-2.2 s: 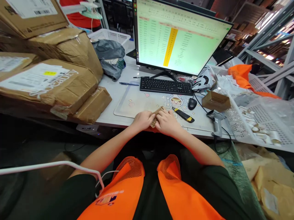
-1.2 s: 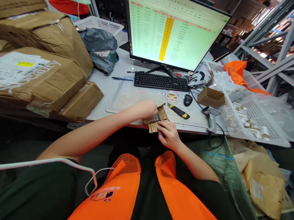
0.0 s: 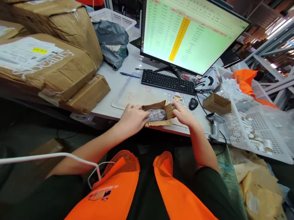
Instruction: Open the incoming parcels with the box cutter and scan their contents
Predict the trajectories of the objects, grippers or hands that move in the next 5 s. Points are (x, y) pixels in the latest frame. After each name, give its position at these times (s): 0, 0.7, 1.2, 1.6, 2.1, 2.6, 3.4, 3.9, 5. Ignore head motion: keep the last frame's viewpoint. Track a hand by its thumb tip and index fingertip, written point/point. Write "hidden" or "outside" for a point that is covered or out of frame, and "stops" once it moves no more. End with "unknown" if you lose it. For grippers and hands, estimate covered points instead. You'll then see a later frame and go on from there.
small worn cardboard box: (158, 114) (155, 110) (151, 107) (151, 104) (151, 104) (151, 104) (151, 104) (151, 104) hidden
clear bubble wrap: (156, 115) (153, 106) (150, 98) (154, 86) (184, 90) (174, 100) (170, 139) (152, 142) outside
small dark brown product box: hidden hidden hidden hidden (183, 94) (179, 95) (174, 96) stops
left hand: (147, 118)/(150, 115) (152, 116)/(155, 116) (149, 92)/(147, 92) (146, 75)/(144, 78) (177, 89)/(172, 90) (150, 98)/(149, 97) (172, 133)/(166, 139) (158, 139)/(161, 132) unknown
right hand: (171, 112)/(167, 109) (163, 112)/(163, 115) (166, 105)/(166, 111) (166, 97)/(167, 93) (187, 86)/(182, 88) (175, 93)/(177, 98) (173, 138)/(172, 130) (162, 141)/(163, 141) (270, 170)/(276, 171)

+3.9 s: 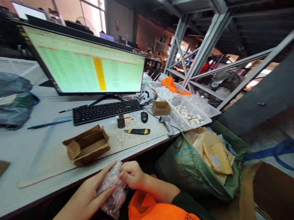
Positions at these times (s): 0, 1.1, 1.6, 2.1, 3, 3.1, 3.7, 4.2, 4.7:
small worn cardboard box: (88, 146) hidden (52, 139) stops
clear bubble wrap: (113, 189) (229, 146) (221, 145) (221, 145) hidden hidden hidden hidden hidden
small dark brown product box: (121, 121) (121, 121) (122, 118) (106, 119) (105, 114) (105, 114) (100, 117) (109, 116) (108, 118)
right hand: (119, 180)/(127, 176) (208, 133)/(211, 131) (166, 127)/(170, 124) (167, 126)/(170, 126) (111, 120)/(112, 111) (111, 121)/(111, 113) (112, 122)/(106, 118) (109, 120)/(111, 114) (107, 127)/(109, 117)

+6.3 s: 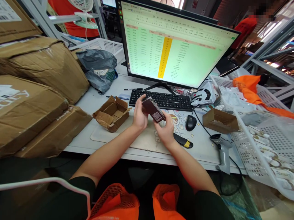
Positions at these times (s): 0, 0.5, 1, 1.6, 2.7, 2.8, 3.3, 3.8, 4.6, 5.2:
small dark brown product box: (153, 110) (146, 113) (153, 116) (162, 116) (164, 115) (162, 115) (166, 122) (167, 130) (160, 132) (162, 128)
grey barcode scanner: (223, 152) (223, 152) (223, 152) (223, 152) (223, 152) (223, 152) (223, 146) (204, 160) (224, 154) (231, 161)
left hand: (140, 99)/(145, 97) (136, 101)/(142, 100) (147, 113)/(152, 110) (160, 122)/(156, 108) (167, 121)/(165, 108) (167, 119)/(165, 109) (170, 125)/(167, 119) (169, 135)/(170, 127) (166, 123)/(164, 114) unknown
right hand: (155, 120)/(160, 111) (149, 126)/(149, 113) (160, 118)/(155, 113) (169, 126)/(175, 110) (163, 111)/(165, 108) (166, 114)/(165, 109) (219, 155)/(224, 156) (199, 176)/(196, 164) (219, 151)/(221, 151) (157, 138)/(165, 126)

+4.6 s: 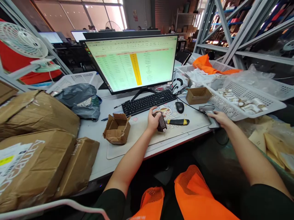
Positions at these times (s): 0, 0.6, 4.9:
taped cardboard parcel with Beauty print: (32, 166) (32, 166) outside
right hand: (207, 115)/(209, 114) (161, 127)/(163, 116) (184, 163)/(183, 165)

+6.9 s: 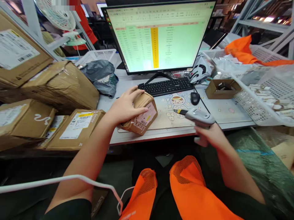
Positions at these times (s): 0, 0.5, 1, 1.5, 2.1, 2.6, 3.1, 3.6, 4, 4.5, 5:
grey barcode scanner: (200, 119) (218, 115) (232, 111) stops
black and yellow box cutter: (182, 112) (182, 112) (182, 112) (183, 113) (194, 128) (197, 116) (213, 100) (197, 118) (186, 115) (181, 121) (173, 116)
taped cardboard parcel with Beauty print: (139, 113) (134, 117) (120, 132) (124, 128) (148, 112) (148, 111) (143, 113) (140, 109) (142, 110) (140, 112) (138, 113)
left hand: (148, 108)/(144, 91) (141, 114)/(137, 96) (118, 143)/(99, 127) (104, 134)/(99, 124) (164, 127)/(154, 112) (163, 123)/(155, 111) (137, 128)/(135, 120) (120, 111)/(120, 108) (121, 102)/(121, 99) (153, 122)/(144, 110) (149, 122)/(143, 114)
right hand: (193, 126)/(195, 121) (212, 102)/(213, 103) (176, 89)/(178, 87) (183, 113)/(184, 108) (181, 131)/(176, 121) (181, 124)/(176, 116) (204, 105)/(203, 99) (190, 122)/(186, 115) (172, 115)/(168, 108) (169, 124)/(164, 116) (170, 119)/(165, 112)

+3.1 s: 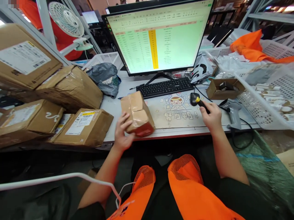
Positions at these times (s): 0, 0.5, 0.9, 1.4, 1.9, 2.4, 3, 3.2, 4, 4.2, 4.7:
black and yellow box cutter: (201, 103) (183, 121) (165, 118) (158, 124) (153, 119) (156, 121) (121, 133) (128, 123) (173, 105) (177, 129) (177, 129)
left hand: (131, 129)/(129, 120) (117, 112)/(116, 109) (117, 103)/(118, 101) (146, 123)/(138, 112) (143, 123)/(136, 115) (132, 128)/(120, 119) (145, 128)/(124, 118) (143, 129)/(125, 118) (136, 115)/(129, 105) (143, 104)/(137, 105) (133, 95)/(130, 100)
right hand: (200, 107)/(200, 101) (184, 123)/(182, 117) (166, 116)/(163, 110) (161, 125)/(158, 117) (163, 121)/(160, 114) (169, 120)/(165, 112) (148, 125)/(145, 117) (154, 116)/(150, 109) (175, 104)/(176, 101) (156, 108)/(154, 103) (153, 122)/(152, 121)

